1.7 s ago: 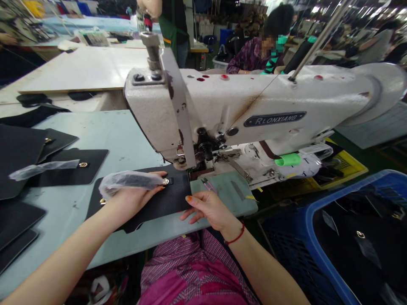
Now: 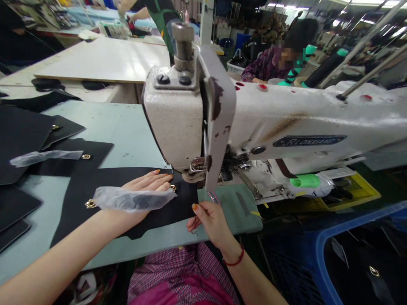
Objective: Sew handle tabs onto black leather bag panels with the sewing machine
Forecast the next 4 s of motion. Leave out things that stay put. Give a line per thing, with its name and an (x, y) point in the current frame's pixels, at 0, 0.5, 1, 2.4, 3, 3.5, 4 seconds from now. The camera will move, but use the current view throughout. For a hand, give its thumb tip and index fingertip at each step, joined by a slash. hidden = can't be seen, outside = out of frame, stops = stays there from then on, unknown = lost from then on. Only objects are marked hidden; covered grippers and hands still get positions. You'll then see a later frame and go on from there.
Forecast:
black leather bag panel with plastic-wrapped handle: (130, 202) (139, 194) (148, 189) (148, 190) (149, 188) (147, 187) (146, 201)
right hand: (193, 204)/(192, 219) (193, 189)/(192, 204) (190, 182)/(189, 198) (192, 187)/(190, 198) (194, 183)/(189, 194) (188, 197)/(183, 210) (189, 203)/(184, 217)

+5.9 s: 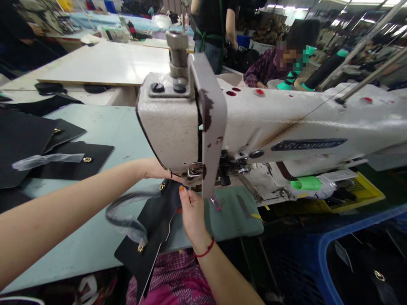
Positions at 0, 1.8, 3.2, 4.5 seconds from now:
black leather bag panel with plastic-wrapped handle: (155, 225) (184, 247) (183, 236) (177, 215)
right hand: (183, 188)/(183, 205) (193, 230)/(192, 238) (194, 215)/(196, 231) (190, 185)/(198, 202)

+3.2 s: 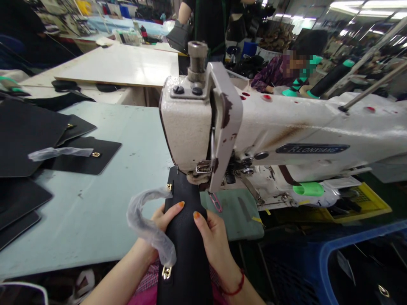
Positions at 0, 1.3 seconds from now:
black leather bag panel with plastic-wrapped handle: (184, 233) (179, 213)
right hand: (196, 213)/(197, 229) (193, 184)/(200, 201)

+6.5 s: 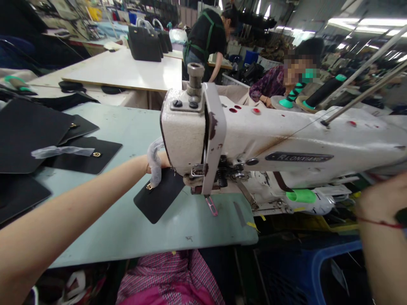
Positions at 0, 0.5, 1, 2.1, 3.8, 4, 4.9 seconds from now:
black leather bag panel with plastic-wrapped handle: hidden hidden (167, 198) (177, 205) (182, 200) (183, 201) (181, 197)

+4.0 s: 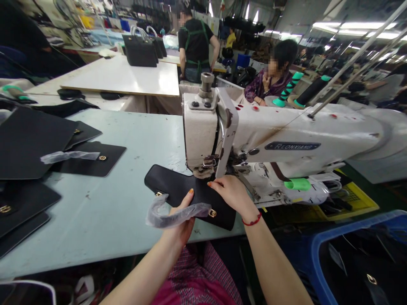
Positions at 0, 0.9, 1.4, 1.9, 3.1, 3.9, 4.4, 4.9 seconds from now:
black leather bag panel with plastic-wrapped handle: (190, 196) (188, 192) (189, 188) (185, 187) (184, 190) (182, 189) (178, 182) (173, 174)
left hand: (195, 191)/(193, 184) (191, 187)/(189, 181) (188, 173)/(189, 167) (186, 162)/(186, 161) unknown
right hand: (210, 182)/(214, 190) (208, 182)/(209, 192) (202, 186)/(201, 196) (198, 190)/(195, 199) (200, 205)/(193, 212) (201, 201)/(198, 215) (200, 191)/(196, 204) (199, 182)/(194, 193)

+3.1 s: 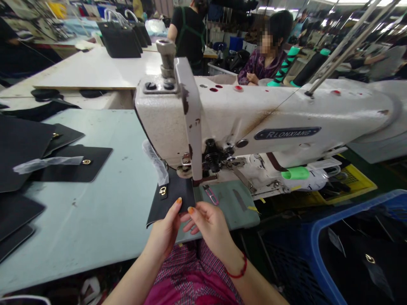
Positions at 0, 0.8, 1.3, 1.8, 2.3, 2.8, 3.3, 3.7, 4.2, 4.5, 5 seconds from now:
black leather bag panel with plastic-wrapped handle: (173, 191) (172, 189) (167, 182) (160, 174) (155, 173) (153, 175) (152, 186) (152, 195) (150, 194) (147, 196) (150, 208)
right hand: (190, 206)/(185, 213) (192, 200)/(190, 215) (191, 190)/(187, 203) (189, 180)/(186, 192) (189, 188)/(184, 202) (189, 196)/(185, 209) (196, 198)/(192, 211) (199, 192)/(194, 196) (181, 183)/(186, 200) (183, 184)/(189, 200) (188, 180)/(197, 195)

